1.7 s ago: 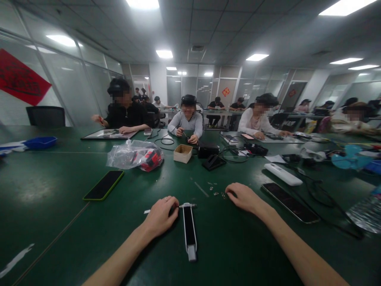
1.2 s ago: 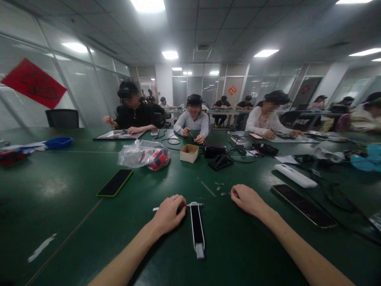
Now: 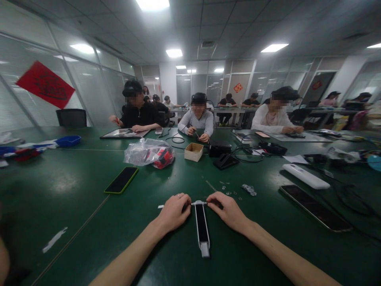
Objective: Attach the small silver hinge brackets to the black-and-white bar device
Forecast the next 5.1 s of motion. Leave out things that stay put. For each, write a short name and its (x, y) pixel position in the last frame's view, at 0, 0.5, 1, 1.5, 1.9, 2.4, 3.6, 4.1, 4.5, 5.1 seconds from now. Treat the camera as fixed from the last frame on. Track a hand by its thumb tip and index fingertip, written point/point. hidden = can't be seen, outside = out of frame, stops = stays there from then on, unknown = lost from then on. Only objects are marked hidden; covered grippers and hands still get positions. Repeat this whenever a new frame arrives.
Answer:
left hand: (189, 205)/(191, 207) (189, 205)/(191, 207) (189, 205)/(191, 206) (190, 205)/(191, 206) (190, 205)/(192, 205) (189, 205)/(192, 204) (196, 209)/(197, 208) (190, 206)/(192, 202) stops
right hand: (210, 204)/(207, 203) (210, 205)/(206, 202) (207, 206)/(204, 202) (219, 201)/(215, 196) (242, 198)/(240, 198) (237, 201)/(238, 203) (206, 207)/(207, 207) (211, 204)/(208, 204) stops

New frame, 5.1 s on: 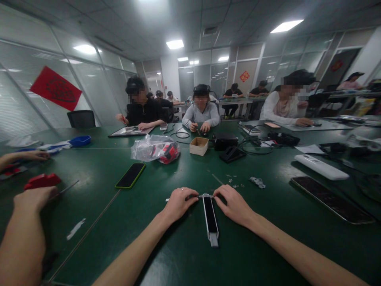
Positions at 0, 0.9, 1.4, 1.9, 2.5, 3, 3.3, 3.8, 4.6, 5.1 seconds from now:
left hand: (197, 198)/(198, 197) (200, 199)/(201, 198) (200, 199)/(200, 198) (199, 198)/(200, 197) (199, 200)/(200, 196) (199, 201)/(201, 196) (201, 202)/(201, 192) (202, 203)/(202, 195) (207, 202)/(206, 200) (209, 201)/(208, 202)
right hand: (216, 196)/(214, 198) (216, 197)/(213, 198) (216, 196)/(213, 198) (241, 183)/(237, 182) (235, 181)/(230, 178) (236, 180)/(234, 182) (222, 189)/(218, 190) (214, 199)/(209, 199) (213, 199)/(211, 201) (212, 201)/(211, 204)

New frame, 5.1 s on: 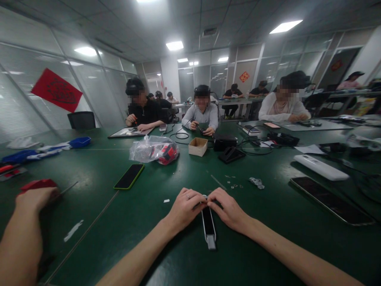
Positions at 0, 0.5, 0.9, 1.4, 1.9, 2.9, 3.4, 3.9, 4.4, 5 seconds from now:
silver hinge bracket: (254, 181) (254, 181) (254, 181) (254, 181) (254, 181) (207, 200) (205, 203) (189, 197) (191, 200) (193, 200)
left hand: (206, 203)/(206, 203) (202, 202)/(204, 201) (192, 201)/(195, 199) (195, 200)/(198, 200) (196, 199)/(199, 197) (198, 197)/(200, 194) (203, 207)/(207, 195) (187, 197)/(189, 193) (190, 199)/(191, 197) (194, 200)/(194, 197)
right hand: (209, 203)/(209, 206) (209, 205)/(206, 204) (218, 197)/(216, 197) (215, 198)/(213, 200) (225, 190)/(221, 189) (218, 209)/(209, 209) (216, 210)/(209, 209) (216, 198)/(213, 198) stops

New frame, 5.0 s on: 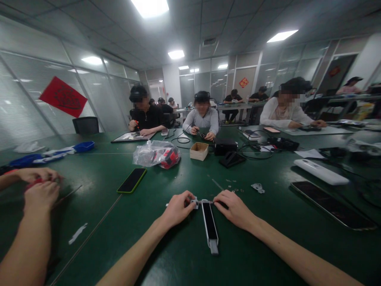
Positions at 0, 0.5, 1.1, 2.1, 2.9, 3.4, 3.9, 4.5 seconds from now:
silver hinge bracket: (258, 188) (258, 188) hidden (217, 207) (216, 205) (214, 204) (217, 204) (217, 205)
right hand: (216, 202)/(214, 204) (216, 202)/(214, 204) (245, 183)/(245, 179) (218, 200)/(212, 201) (214, 207)/(211, 200) (213, 207)/(207, 200) (222, 200)/(218, 192) (237, 190)/(236, 191)

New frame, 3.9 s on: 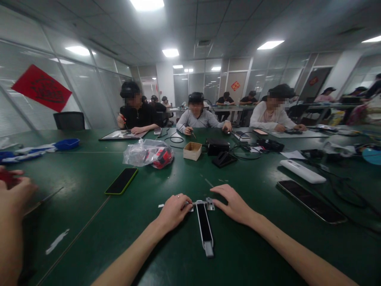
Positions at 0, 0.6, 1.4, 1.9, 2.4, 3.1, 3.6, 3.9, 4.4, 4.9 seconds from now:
right hand: (215, 200)/(211, 192) (230, 190)/(228, 191) (210, 199)/(211, 206) (210, 200)/(211, 207) (211, 204)/(211, 207) stops

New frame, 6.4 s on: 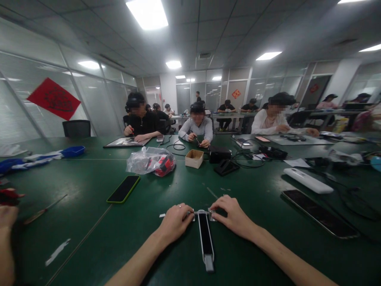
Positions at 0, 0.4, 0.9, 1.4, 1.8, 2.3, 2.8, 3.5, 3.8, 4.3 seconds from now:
left hand: (192, 215)/(194, 215) (191, 211)/(192, 212) (205, 221)/(205, 215) (205, 220)/(205, 218) (206, 220)/(205, 217) (203, 218)/(204, 217) (188, 211)/(190, 210) (193, 213)/(196, 214) stops
right hand: (214, 212)/(213, 210) (236, 200)/(236, 201) (207, 214)/(204, 217) (204, 215)/(205, 221) (205, 214)/(204, 222) (206, 217)/(203, 220) (215, 208)/(214, 212) (213, 213)/(212, 216) (212, 214)/(211, 215) (213, 212)/(212, 212)

